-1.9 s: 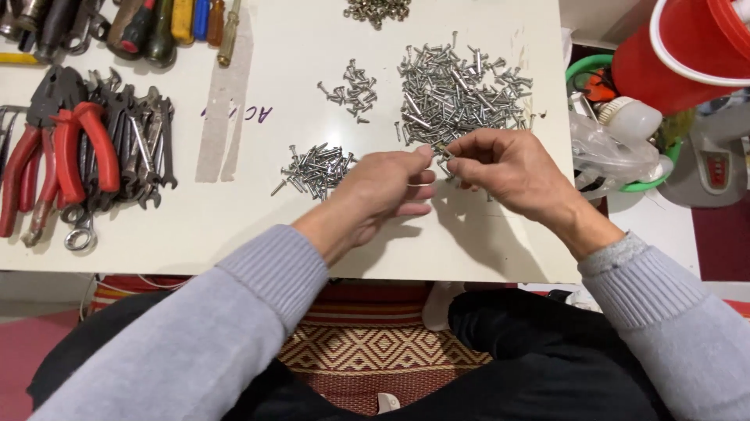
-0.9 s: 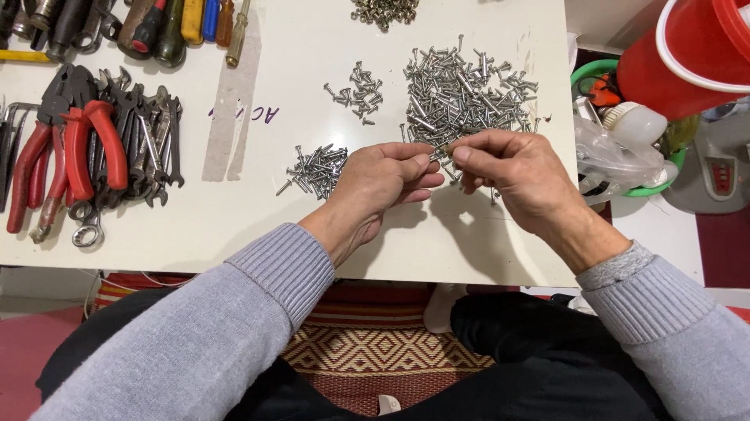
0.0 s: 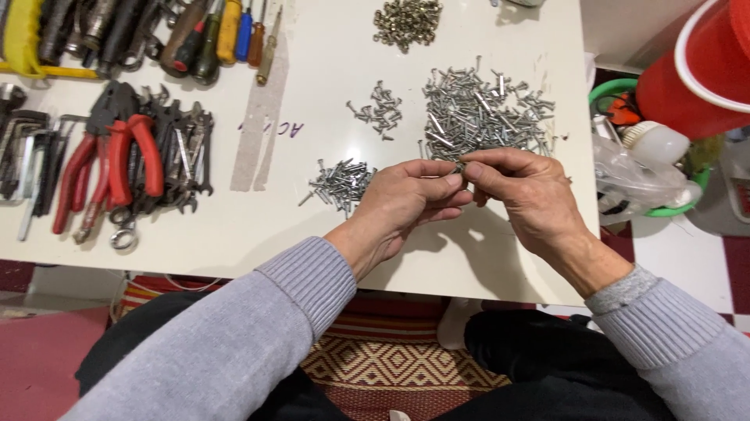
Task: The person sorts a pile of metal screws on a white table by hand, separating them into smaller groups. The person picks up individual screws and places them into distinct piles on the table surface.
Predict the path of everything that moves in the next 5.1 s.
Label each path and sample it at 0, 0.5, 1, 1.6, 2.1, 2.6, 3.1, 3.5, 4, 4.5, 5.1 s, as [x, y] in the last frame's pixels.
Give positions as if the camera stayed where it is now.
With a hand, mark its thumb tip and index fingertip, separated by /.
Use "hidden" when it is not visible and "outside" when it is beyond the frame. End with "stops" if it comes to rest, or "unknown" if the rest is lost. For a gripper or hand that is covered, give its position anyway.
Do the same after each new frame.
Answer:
long silver screw: [459, 167] [371, 151] [345, 161] hidden hidden hidden hidden hidden hidden hidden hidden
long silver screw: hidden hidden hidden [466, 189] [450, 184] [450, 184] [450, 184] [446, 181] [430, 187] [374, 177] hidden
left hand: [458, 176]/[454, 170] [375, 163]/[378, 146] [334, 160]/[342, 155] [333, 174]/[334, 160] [371, 172]/[366, 158] [374, 176]/[366, 163] [369, 168]/[360, 158] [361, 161]/[354, 151] [336, 136]/[331, 135] [314, 141]/[313, 137] [337, 161]/[346, 149]
right hand: [467, 167]/[468, 158] [476, 169]/[471, 152] [476, 204]/[469, 183] [473, 193]/[469, 187] [479, 182]/[473, 177] [469, 180]/[466, 176] [464, 178]/[476, 180] [451, 182]/[454, 176] [435, 191]/[444, 186] [380, 168]/[379, 165] [487, 188]/[479, 179]

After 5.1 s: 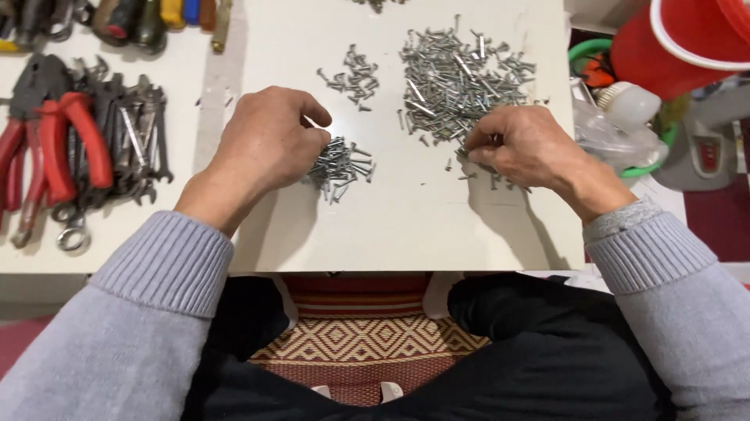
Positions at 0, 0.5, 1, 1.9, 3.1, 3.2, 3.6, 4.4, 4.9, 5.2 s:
left hand: [314, 135]/[323, 121] [377, 156]/[372, 145] [414, 153]/[423, 148] [436, 136]/[431, 154] [371, 76]/[369, 67] [372, 76]/[368, 67] [388, 89]/[386, 82] [411, 139]/[407, 125] [409, 144]/[409, 134] [441, 138]/[441, 131]
right hand: [474, 156]/[465, 147] [478, 174]/[471, 172] [464, 172]/[461, 161] [457, 147]/[464, 145] [438, 121]/[436, 116] [437, 120]/[439, 116] [460, 132]/[456, 118] [469, 144]/[466, 136] [478, 150]/[468, 141] [479, 151]/[463, 143]

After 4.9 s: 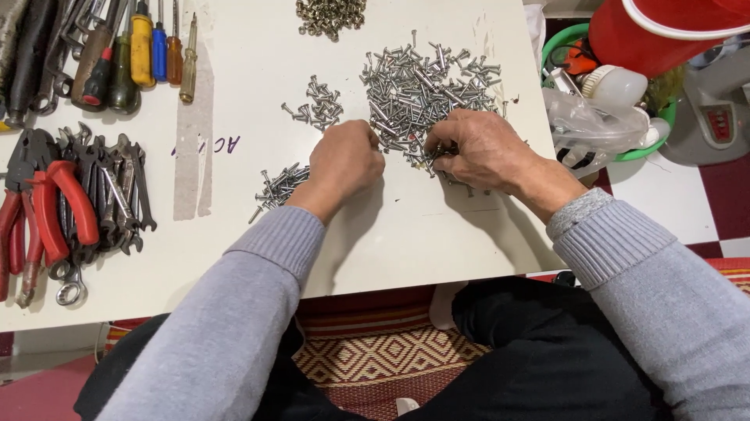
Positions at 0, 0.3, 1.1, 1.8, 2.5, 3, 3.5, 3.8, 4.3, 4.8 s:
silver screw: hidden hidden [388, 156] [393, 154] [399, 151] [393, 150] [382, 155] [376, 157] [378, 165] [364, 162]
silver screw: hidden hidden hidden [407, 141] [404, 141] [401, 143] [390, 150] [384, 153] [385, 161] [371, 161]
silver screw: hidden hidden hidden hidden hidden hidden [430, 169] [416, 166] [388, 159] [376, 161]
left hand: [374, 161]/[374, 152] [397, 154]/[399, 146] [387, 152]/[398, 145] [394, 149]/[403, 145] [402, 135]/[400, 128] [392, 126]/[401, 128] [394, 143]/[394, 130] [381, 123]/[392, 134] [373, 106]/[395, 142] [370, 116]/[382, 143]
right hand: [439, 160]/[428, 152] [439, 160]/[422, 155] [418, 147]/[410, 146] [419, 146]/[418, 156] [406, 141]/[406, 143] [407, 146]/[407, 140] [434, 156]/[434, 157] [427, 175]/[435, 174] [396, 162]/[405, 167] [425, 153]/[416, 148]

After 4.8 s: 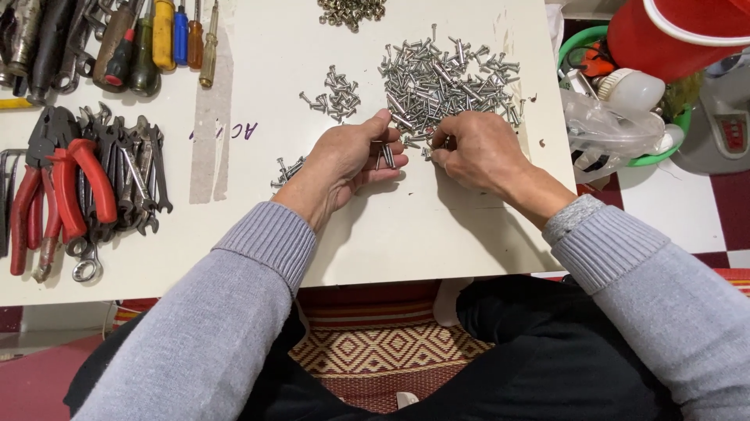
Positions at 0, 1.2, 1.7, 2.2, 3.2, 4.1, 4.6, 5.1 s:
left hand: [388, 110]/[398, 139] [385, 111]/[397, 142] [398, 133]/[400, 144] [313, 106]/[329, 99] [370, 114]/[366, 99] [432, 68]/[427, 72] [470, 84]/[461, 89] [478, 107]/[475, 111]
right hand: [440, 150]/[431, 145] [432, 143]/[444, 146] [410, 146]/[407, 143] [449, 131]/[444, 126] [450, 146]/[454, 136] [458, 117]/[455, 109] [474, 117]/[468, 84] [523, 66]/[528, 99]

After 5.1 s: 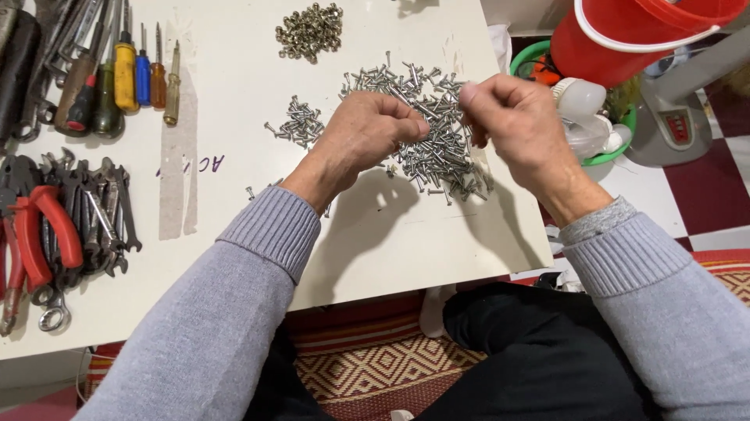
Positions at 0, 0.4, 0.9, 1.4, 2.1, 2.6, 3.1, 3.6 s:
left hand: [426, 128]/[424, 132] [455, 121]/[470, 79] [384, 141]/[378, 120] [371, 164]/[368, 159] [372, 172]/[369, 170] [365, 173]/[367, 172] [380, 179]/[379, 178] [380, 178]/[381, 185]
right hand: [463, 90]/[471, 118] [461, 175]/[465, 164] [420, 187]/[428, 150] [418, 180]/[415, 156] [405, 168]/[397, 163] [408, 188]/[406, 179] [411, 174]/[394, 165] [405, 174]/[407, 167]

